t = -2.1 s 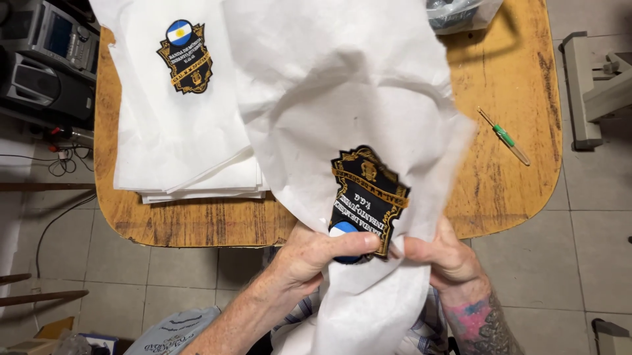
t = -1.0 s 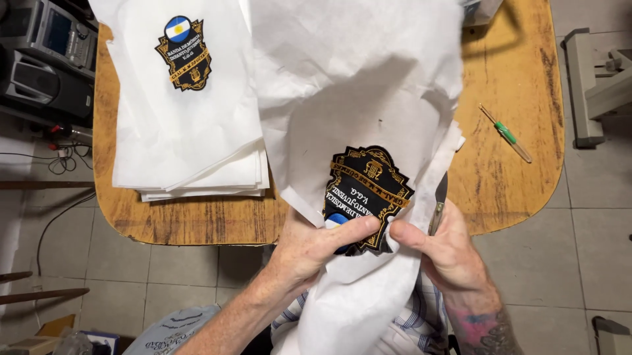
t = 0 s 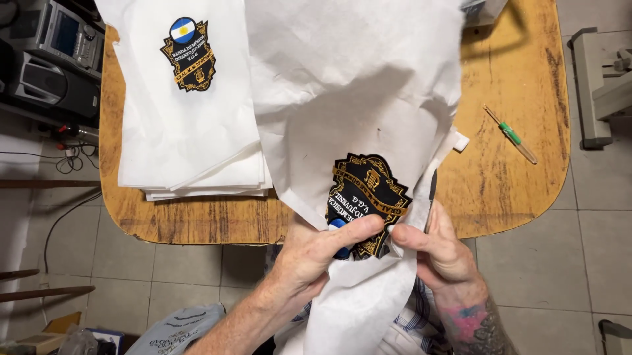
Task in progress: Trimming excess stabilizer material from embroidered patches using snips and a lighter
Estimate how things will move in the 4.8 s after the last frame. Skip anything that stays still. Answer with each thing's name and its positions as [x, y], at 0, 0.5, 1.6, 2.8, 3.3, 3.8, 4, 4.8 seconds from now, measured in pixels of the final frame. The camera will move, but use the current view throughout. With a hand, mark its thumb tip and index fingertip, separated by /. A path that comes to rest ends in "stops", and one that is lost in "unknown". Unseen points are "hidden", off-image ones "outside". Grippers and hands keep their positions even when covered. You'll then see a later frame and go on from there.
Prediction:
white stabilizer sheet with embroidered patch: [363, 148] [355, 146] [377, 116] [332, 138] [341, 145] [349, 147] [339, 146] [357, 147]
left hand: [379, 220]/[367, 171] [374, 223]/[364, 182] [279, 200]/[269, 187] [325, 233]/[314, 190] [333, 235]/[324, 195] [344, 235]/[330, 207] [341, 238]/[332, 205] [352, 237]/[337, 199]
right hand: [394, 231]/[380, 181] [388, 235]/[374, 196] [444, 194]/[493, 188] [368, 247]/[358, 209] [385, 235]/[367, 228] [382, 234]/[370, 228] [385, 239]/[373, 229] [388, 232]/[379, 237]

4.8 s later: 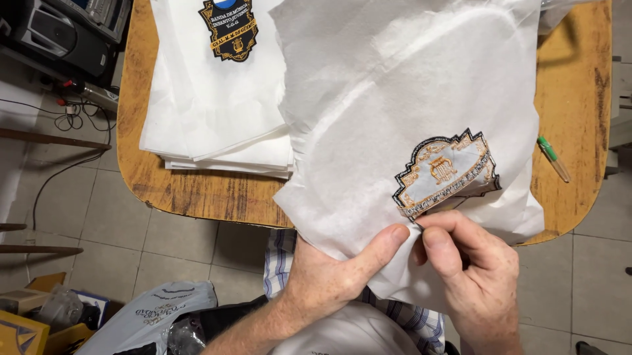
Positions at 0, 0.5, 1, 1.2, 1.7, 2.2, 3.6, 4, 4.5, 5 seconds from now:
white stabilizer sheet with embroidered patch: [413, 143] [409, 138] [422, 138] [425, 140] [406, 148] [407, 150] [415, 147] [405, 148] stops
metal thread snips: hidden hidden [466, 263] [493, 253] [491, 252] hidden hidden hidden hidden hidden
left hand: [401, 233]/[385, 193] [399, 231]/[385, 194] [389, 229]/[388, 198] [397, 232]/[387, 190] [413, 248]/[412, 200] [410, 245]/[404, 204] [403, 228]/[398, 191] [407, 230]/[401, 194] [412, 236]/[401, 196] [415, 241]/[400, 198]
right hand: [431, 233]/[418, 237] [432, 237]/[418, 229] [440, 247]/[421, 234] [438, 227]/[450, 219] [440, 221]/[454, 211] [462, 243]/[433, 246] [432, 229]/[431, 262] [432, 227]/[443, 262] [435, 230]/[448, 265] [436, 232]/[449, 268]

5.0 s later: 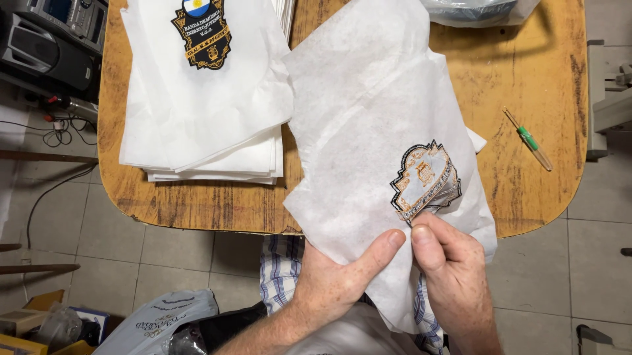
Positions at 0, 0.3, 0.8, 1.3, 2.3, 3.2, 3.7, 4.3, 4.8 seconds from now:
white stabilizer sheet with embroidered patch: [383, 150] [387, 150] [392, 155] [390, 154] [400, 157] stops
left hand: [395, 239]/[379, 196] [397, 238]/[383, 198] [401, 239]/[384, 192] [401, 244]/[389, 202] [399, 244]/[381, 201] [402, 247]/[385, 204] [404, 249]/[380, 199] [403, 249]/[382, 197] [389, 235]/[380, 204]
right hand: [417, 228]/[433, 262] [422, 231]/[427, 262] [429, 228]/[444, 264] [430, 228]/[451, 268] [426, 234]/[442, 271] [430, 240]/[431, 268] [427, 239]/[430, 268] [426, 242]/[429, 267] [433, 244]/[419, 272]

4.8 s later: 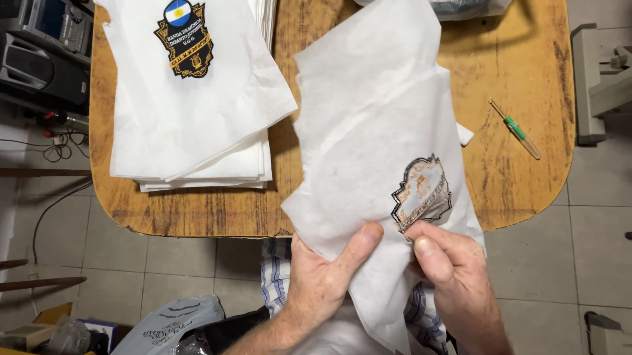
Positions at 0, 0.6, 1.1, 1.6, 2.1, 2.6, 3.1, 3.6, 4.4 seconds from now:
white stabilizer sheet with embroidered patch: [380, 158] [375, 163] [375, 164] [313, 191] [328, 205] [339, 192] [347, 193] [346, 186] [304, 181]
metal thread snips: hidden hidden hidden [402, 266] [445, 256] [411, 265] [434, 258] [434, 256] [392, 237]
left hand: [373, 232]/[364, 202] [386, 242]/[373, 216] [384, 255]/[362, 212] [310, 258]/[334, 222] [316, 229]/[314, 210] [336, 225]/[326, 187] [348, 238]/[344, 207] [365, 236]/[369, 196] [315, 228]/[309, 182]
right hand: [419, 239]/[408, 267] [417, 239]/[439, 272] [419, 244]/[419, 266] [381, 266]/[376, 266] [373, 248]/[386, 228] [372, 236]/[375, 230] [415, 256]/[396, 245] [400, 254]/[402, 230] [363, 247]/[359, 223]

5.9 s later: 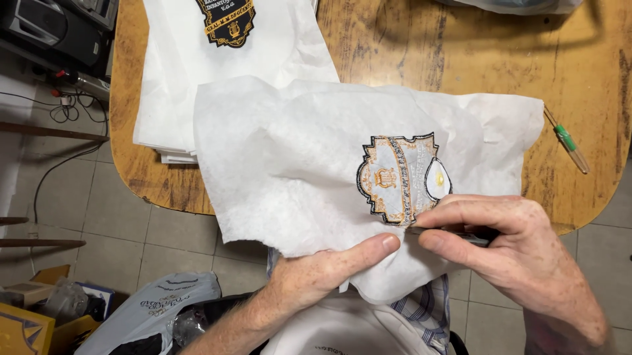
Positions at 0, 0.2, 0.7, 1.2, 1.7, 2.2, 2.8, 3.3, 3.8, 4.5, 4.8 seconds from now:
white stabilizer sheet with embroidered patch: [363, 177] [365, 179] [367, 176] [374, 178] [375, 179] [373, 178] [375, 180] [374, 174] [376, 174] [350, 185] [348, 194]
metal thread snips: [456, 234] [460, 234] [458, 232] [464, 234] [466, 236] [466, 236] [469, 236] [469, 238] [469, 238] [480, 251] [463, 264]
left hand: [391, 240]/[386, 196] [393, 241]/[393, 198] [394, 241]/[395, 195] [399, 242]/[396, 193] [402, 240]/[396, 198] [407, 240]/[399, 193] [411, 239]/[395, 190] [417, 241]/[405, 188] [417, 239]/[403, 185] [398, 244]/[395, 191] [399, 254]/[386, 188]
right hand: [426, 238]/[417, 226] [428, 236]/[418, 228] [427, 239]/[422, 225] [431, 243]/[426, 229] [437, 247]/[430, 227] [434, 241]/[432, 227] [436, 248]/[435, 226] [433, 239]/[440, 226] [433, 236]/[440, 227] [415, 241]/[426, 218] [433, 245]/[422, 222]

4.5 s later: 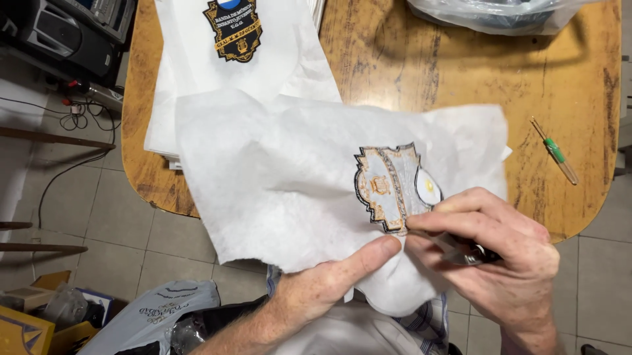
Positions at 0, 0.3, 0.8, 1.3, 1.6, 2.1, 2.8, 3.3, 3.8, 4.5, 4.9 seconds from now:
white stabilizer sheet with embroidered patch: [346, 187] [344, 196] [325, 207] [301, 198] [305, 201] [300, 205] [322, 203] [340, 197] [341, 195] [319, 186] [321, 207]
metal thread snips: [466, 249] [451, 261] [433, 285] [414, 273] [413, 279] [415, 279] [417, 271] [426, 266] [427, 264] [423, 278] hidden
left hand: [389, 242]/[388, 194] [390, 251]/[380, 191] [381, 243]/[406, 222] [345, 241]/[371, 214] [361, 246]/[377, 220] [338, 239]/[365, 210] [360, 267]/[366, 243] [382, 236]/[350, 197] [372, 240]/[358, 215] [344, 226]/[338, 183] [337, 247]/[332, 248]
right hand: [406, 240]/[416, 219] [423, 244]/[412, 222] [418, 280]/[425, 257] [390, 261]/[403, 248] [391, 266]/[402, 255] [395, 267]/[406, 255] [395, 253]/[408, 245] [401, 248]/[420, 241] [403, 250]/[421, 238] [376, 292]/[401, 244] [444, 250]/[486, 179]

